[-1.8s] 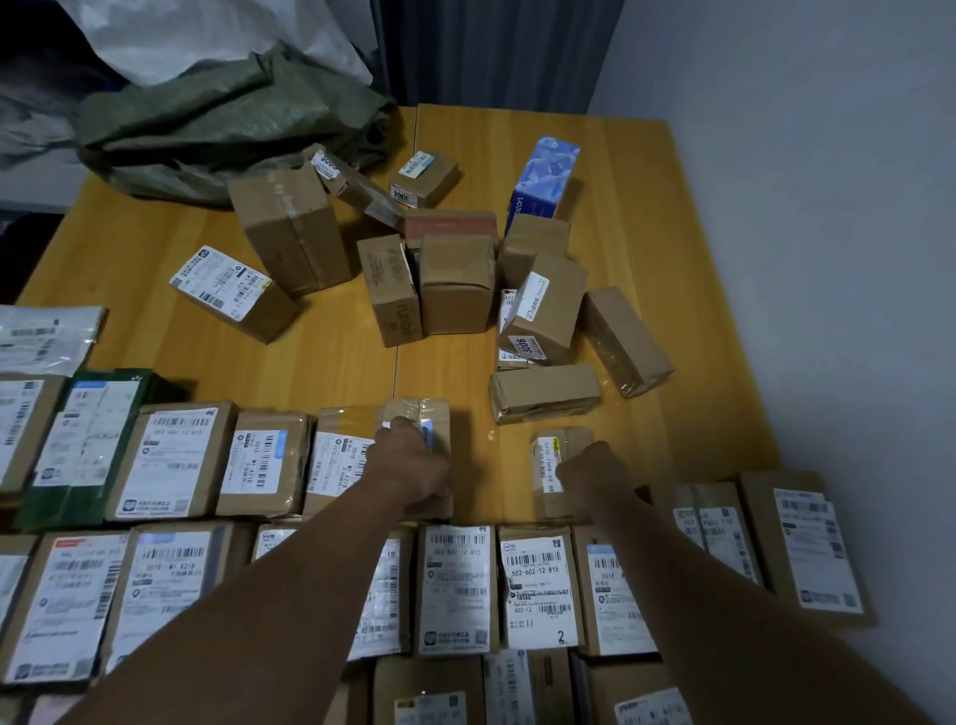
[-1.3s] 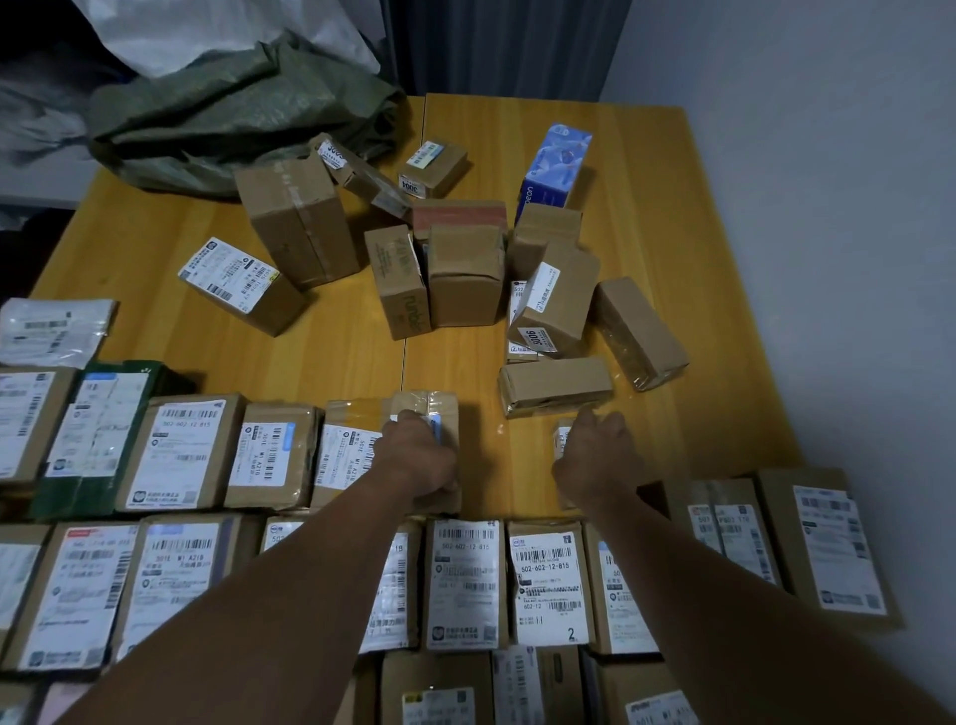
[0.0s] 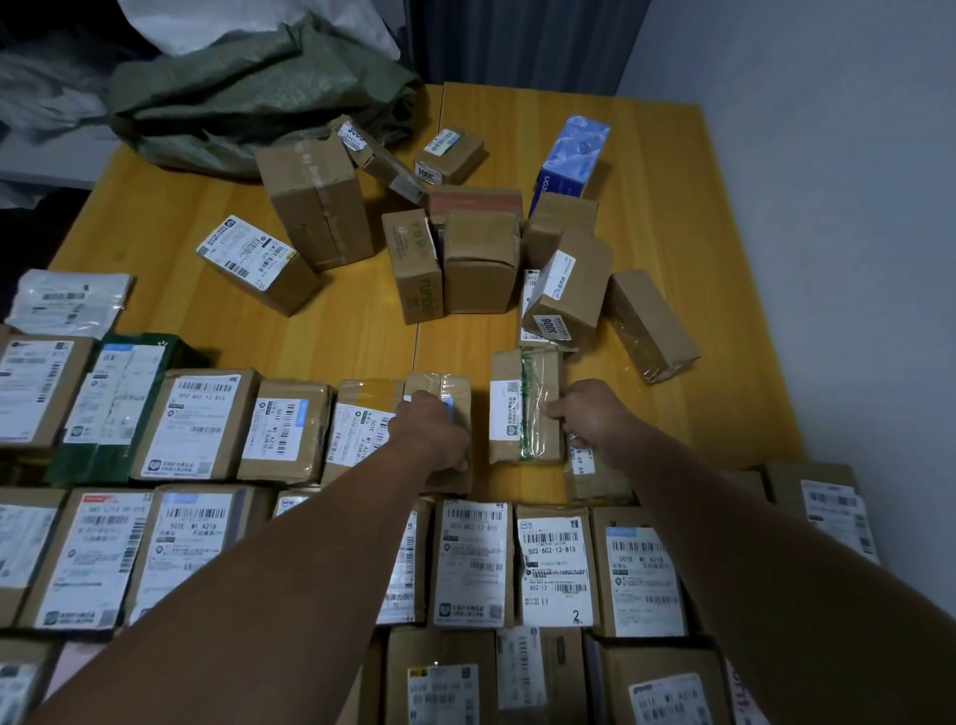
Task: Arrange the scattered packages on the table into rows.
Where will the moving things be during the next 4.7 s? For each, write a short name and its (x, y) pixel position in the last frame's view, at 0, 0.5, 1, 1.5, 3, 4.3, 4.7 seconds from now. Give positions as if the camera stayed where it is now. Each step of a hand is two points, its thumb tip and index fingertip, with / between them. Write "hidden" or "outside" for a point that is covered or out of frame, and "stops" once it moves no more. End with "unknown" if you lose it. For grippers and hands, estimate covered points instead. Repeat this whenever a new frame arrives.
small flat cardboard box with yellow-marked label: (595, 471) (595, 471) (595, 471) (595, 471) (567, 456) (570, 442) (570, 442)
cardboard box with green-printed tape: (526, 405) (534, 423) (515, 440) (503, 443) (518, 444) stops
left hand: (465, 463)/(425, 411) (465, 465)/(422, 411) (464, 466)/(423, 411) (466, 466)/(421, 410) (466, 470)/(423, 413) (474, 376)/(462, 366) (474, 370)/(465, 355)
right hand: (543, 408)/(548, 413) (506, 426)/(552, 404) (534, 435)/(551, 435) (525, 449)/(533, 447) (570, 458)/(580, 426) (531, 296)/(594, 278) (542, 302)/(599, 282)

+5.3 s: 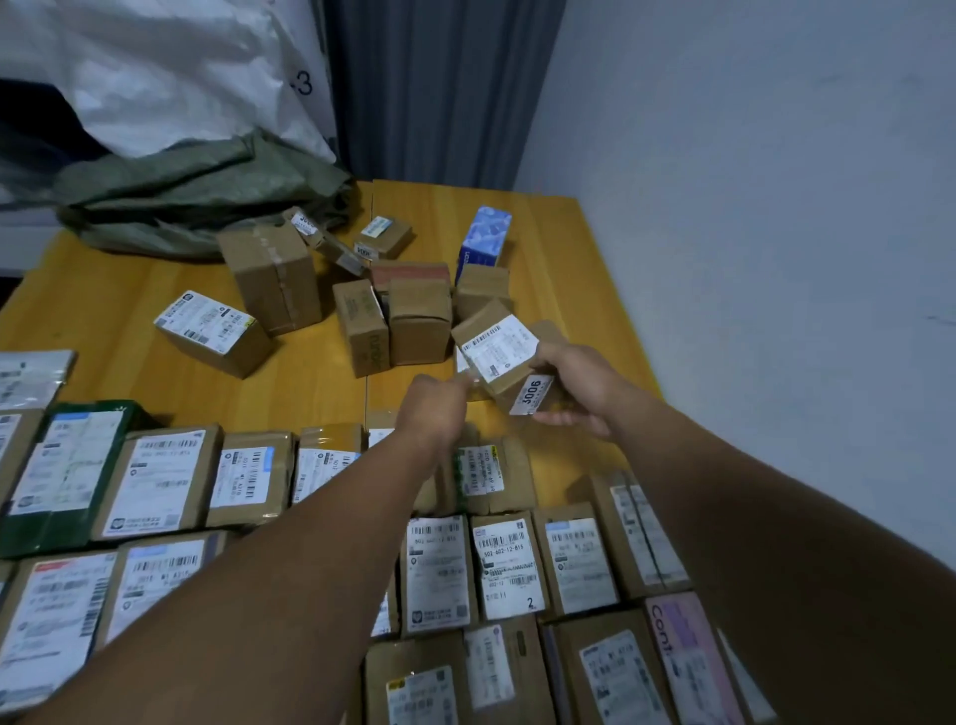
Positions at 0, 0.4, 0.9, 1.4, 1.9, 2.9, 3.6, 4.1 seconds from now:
cardboard box with shipping label and number sticker: (505, 356) (542, 378) (622, 390) (637, 409) (635, 408) (659, 423) (663, 424) (669, 420)
long cardboard box with orange-logo label: (550, 335) (550, 335) (550, 335) (550, 335) (550, 335) (550, 335) (550, 335) (579, 357)
left hand: (473, 368)/(463, 387) (560, 389)/(562, 404) (658, 411)/(622, 412) (669, 426)/(621, 395) (657, 410)/(627, 350) (605, 437)/(573, 417) (601, 443)/(570, 425) (573, 435)/(547, 419)
right hand: (531, 361)/(519, 363) (589, 399)/(561, 392) (658, 373)/(656, 381) (673, 386)/(665, 327) (670, 424)/(642, 366) (649, 416)/(681, 402) (652, 438)/(695, 406) (602, 384)/(615, 364)

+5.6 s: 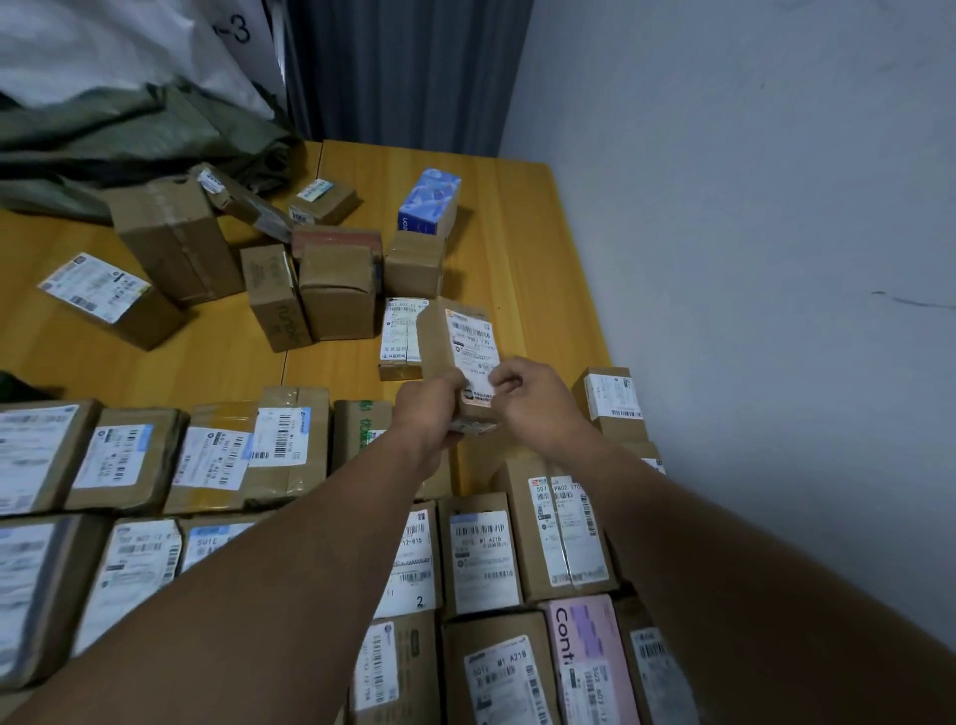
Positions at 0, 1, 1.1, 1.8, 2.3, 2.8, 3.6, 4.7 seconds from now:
small flat cardboard box with yellow-marked label: (438, 478) (407, 484) (408, 482) (481, 398) (475, 414) (490, 412) (467, 420) (479, 459)
long cardboard box with orange-logo label: (460, 360) (390, 383) (389, 386) (425, 415) (425, 429) (422, 423) (439, 412) (439, 412)
left hand: (463, 386)/(466, 383) (379, 405)/(378, 410) (378, 409)/(377, 415) (409, 434)/(404, 442) (401, 458)/(396, 453) (436, 486)/(428, 437) (460, 442)/(460, 428) (432, 420)/(426, 389)
right hand: (497, 398)/(493, 386) (412, 467)/(436, 434) (419, 465)/(444, 428) (459, 419)/(505, 392) (457, 432)/(501, 399) (469, 425)/(522, 387) (475, 424)/(482, 425) (431, 375)/(414, 345)

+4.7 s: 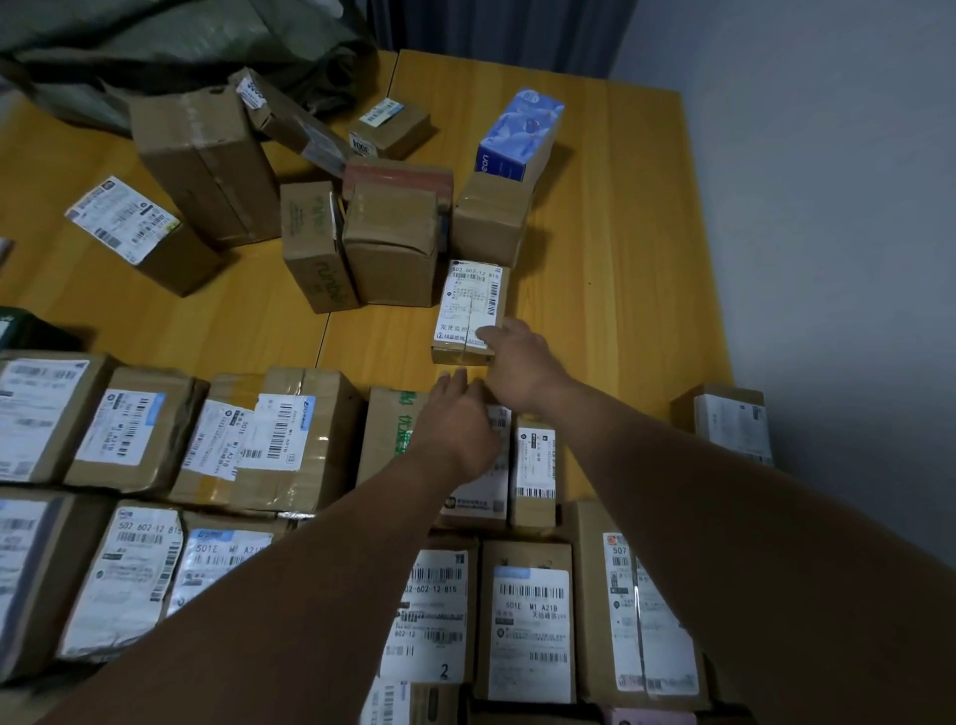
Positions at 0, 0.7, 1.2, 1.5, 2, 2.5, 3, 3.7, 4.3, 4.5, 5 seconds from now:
small cardboard box covered by a taped white label: (469, 309) (511, 318) (600, 364) (607, 376) (655, 415) (658, 414) (658, 419) (656, 445) stops
squat cardboard box with yellow-cornered label: (490, 220) (490, 220) (490, 220) (490, 220) (490, 220) (490, 220) (490, 220) (490, 220) (488, 222) (486, 221) (517, 252)
left hand: (487, 430)/(484, 385) (484, 427)/(481, 390) (539, 460)/(532, 429) (540, 460)/(537, 442) (553, 452)/(544, 431) (543, 464)/(533, 447) (541, 468)/(532, 448) (499, 364)/(477, 336) (461, 327)/(455, 329) (470, 336)/(463, 332) (491, 373)/(477, 355)
right hand: (493, 371)/(477, 328) (521, 373)/(489, 343) (594, 404)/(589, 364) (599, 430)/(584, 387) (647, 468)/(631, 445) (626, 465)/(616, 439) (620, 478)/(622, 466) (576, 347)/(579, 323) (500, 252)/(505, 185) (497, 244)/(501, 173) (514, 237)/(552, 210)

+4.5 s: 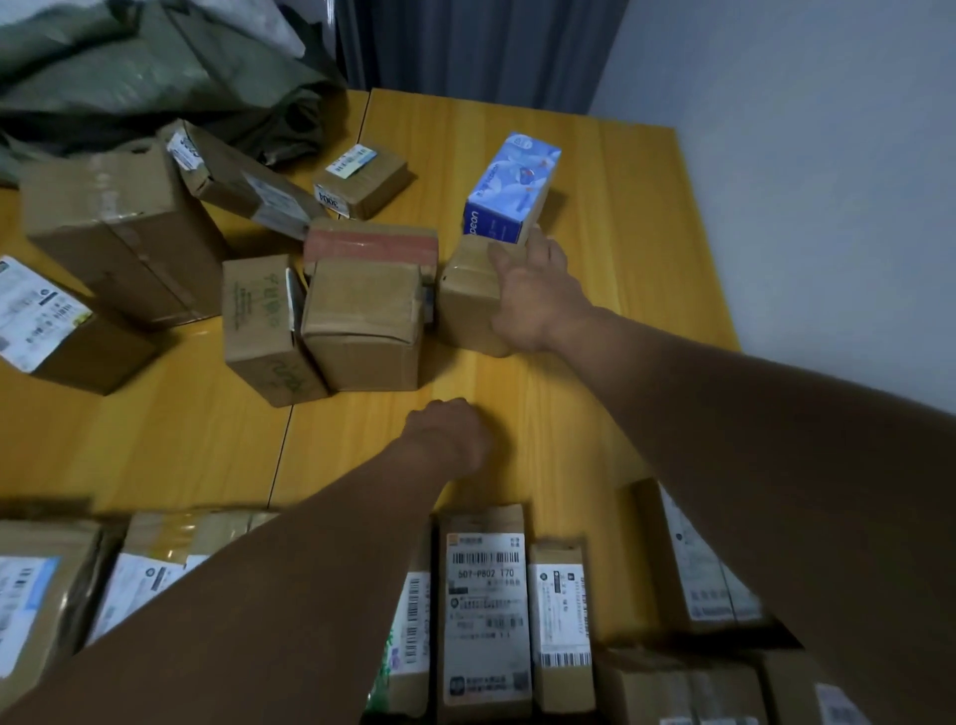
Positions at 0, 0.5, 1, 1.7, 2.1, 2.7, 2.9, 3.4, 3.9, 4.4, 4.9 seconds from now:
squat cardboard box with yellow-cornered label: (481, 294) (521, 334) (542, 419) (574, 422) (608, 471) (628, 548) (631, 561) (635, 582) stops
blue patterned box: (511, 188) (511, 188) (511, 188) (511, 188) (511, 188) (511, 188) (511, 188) (511, 188) (511, 188) (510, 200) (511, 209)
left hand: (468, 437)/(458, 427) (494, 477)/(475, 447) (476, 456)/(463, 441) (451, 478)/(447, 463) (478, 463)/(467, 451) (483, 464)/(471, 462) (486, 475)/(474, 464) (480, 484)/(465, 471) (473, 446)/(469, 401) (471, 475)/(478, 374) (458, 462)/(483, 354)
right hand: (496, 324)/(497, 241) (519, 322)/(560, 283) (531, 333)/(569, 360) (551, 444)/(590, 386) (551, 436)/(574, 391) (567, 443)/(616, 459) (561, 447)/(602, 451) (560, 462)/(606, 471) (545, 370)/(557, 345) (490, 271)/(502, 206) (483, 270)/(500, 206)

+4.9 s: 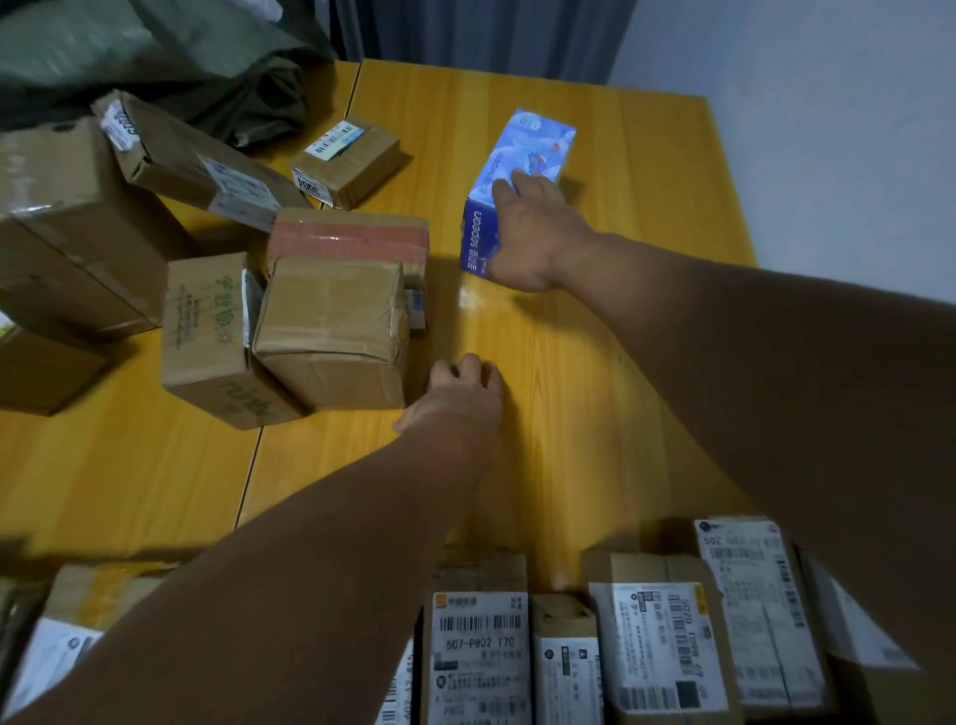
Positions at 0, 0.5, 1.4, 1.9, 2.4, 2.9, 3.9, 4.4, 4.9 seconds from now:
blue patterned box: (517, 187) (534, 269) (597, 339) (600, 344) (603, 363) (623, 354) (742, 412) (766, 421) (777, 428)
left hand: (452, 489)/(483, 359) (461, 499)/(486, 370) (465, 501)/(481, 368) (461, 503)/(483, 369) (461, 499)/(486, 366) (462, 505)/(481, 369) (492, 456)/(481, 380) (599, 479)/(524, 375) (598, 482)/(525, 375)
right hand: (482, 262)/(503, 183) (489, 292)/(540, 229) (568, 348)/(650, 285) (584, 363)/(613, 308) (579, 318)/(628, 280) (585, 418)/(584, 355) (697, 447)/(757, 357) (720, 454)/(777, 373) (725, 461)/(783, 385)

